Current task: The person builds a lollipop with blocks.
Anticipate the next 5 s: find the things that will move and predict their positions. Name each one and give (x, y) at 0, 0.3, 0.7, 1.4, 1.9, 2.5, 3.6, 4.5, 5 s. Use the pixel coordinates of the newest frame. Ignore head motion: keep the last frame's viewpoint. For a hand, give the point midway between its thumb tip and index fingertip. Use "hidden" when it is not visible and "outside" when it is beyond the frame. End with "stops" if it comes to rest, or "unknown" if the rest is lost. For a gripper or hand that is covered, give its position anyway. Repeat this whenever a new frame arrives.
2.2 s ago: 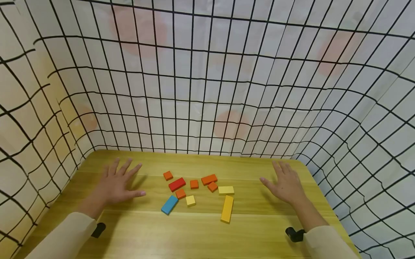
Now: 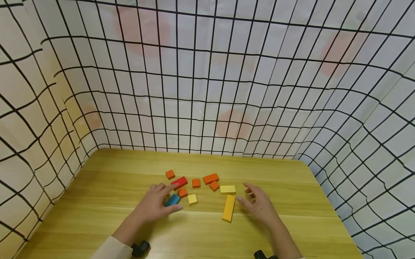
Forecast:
small yellow square block: (193, 199) (193, 199) (193, 199) (193, 199) (198, 205) stops
long yellow block: (229, 208) (229, 208) (229, 208) (228, 207) (228, 208) (226, 209) (203, 225) (199, 224) (199, 224)
left hand: (184, 195) (188, 197) (192, 199) (195, 200) (199, 204) stops
right hand: (242, 190) (236, 198) (231, 205) (231, 208) (231, 207) (229, 209) (206, 223) stops

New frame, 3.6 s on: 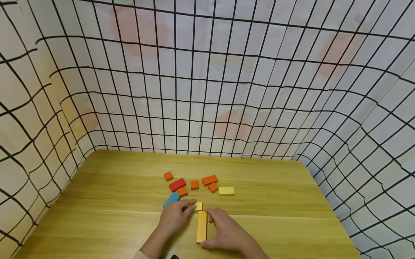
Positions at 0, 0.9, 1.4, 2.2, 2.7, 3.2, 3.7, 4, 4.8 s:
left hand: (200, 203) (200, 203) (200, 204) (205, 210) stops
right hand: (204, 225) (203, 225) (202, 226) (202, 225) (206, 217) (230, 193) stops

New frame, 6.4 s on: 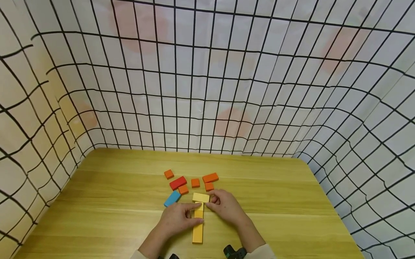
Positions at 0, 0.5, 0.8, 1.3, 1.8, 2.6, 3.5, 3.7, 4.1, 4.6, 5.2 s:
small orange square block: (209, 186) (209, 186) (209, 186) (209, 186) (209, 186) (209, 186) (209, 186) (208, 186) (208, 185) (208, 185) (197, 191)
right hand: (208, 199) (208, 198) (208, 198) (207, 198) (207, 198) (208, 198) (214, 190) (213, 187) (214, 186) (212, 187) (202, 190)

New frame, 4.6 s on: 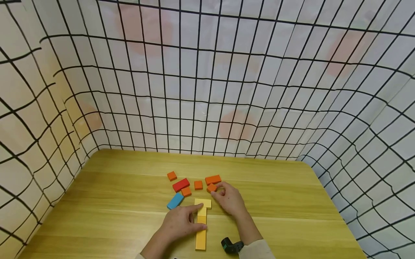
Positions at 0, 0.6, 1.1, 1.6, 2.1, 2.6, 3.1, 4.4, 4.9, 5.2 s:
small orange square block: (211, 188) (200, 193) stops
small orange square block: (198, 185) (198, 185) (198, 185) (198, 185) (198, 185) (198, 185) (198, 185) (200, 184) (205, 187) (209, 190)
right hand: (215, 189) (205, 192) (204, 192) (204, 193) (205, 192) (205, 192) (207, 186) (205, 182) (210, 187) (214, 189)

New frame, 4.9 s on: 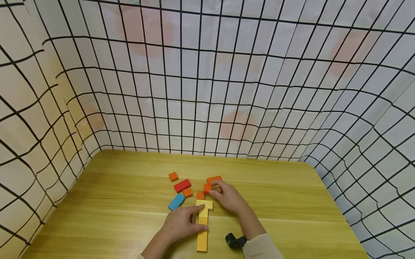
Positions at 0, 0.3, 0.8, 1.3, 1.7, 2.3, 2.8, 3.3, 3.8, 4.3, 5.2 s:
small orange square block: (207, 188) (210, 190) (210, 195) stops
right hand: (212, 187) (215, 190) (215, 192) (213, 193) (213, 194) (213, 192) (221, 183) (222, 178) (222, 178) (223, 177) (221, 182)

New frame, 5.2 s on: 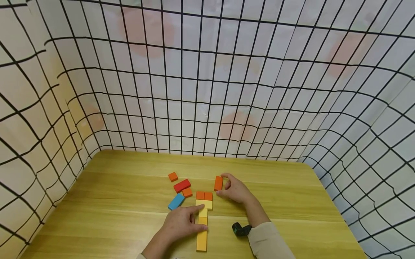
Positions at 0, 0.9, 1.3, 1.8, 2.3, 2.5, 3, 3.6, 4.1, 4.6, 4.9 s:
orange rectangular block: (219, 183) (217, 189) (217, 192) stops
left hand: (210, 215) (210, 215) (210, 215) (210, 215) (210, 215) (210, 215) (210, 215) (210, 215) (210, 215) (205, 208) (189, 199)
right hand: (221, 183) (220, 190) stops

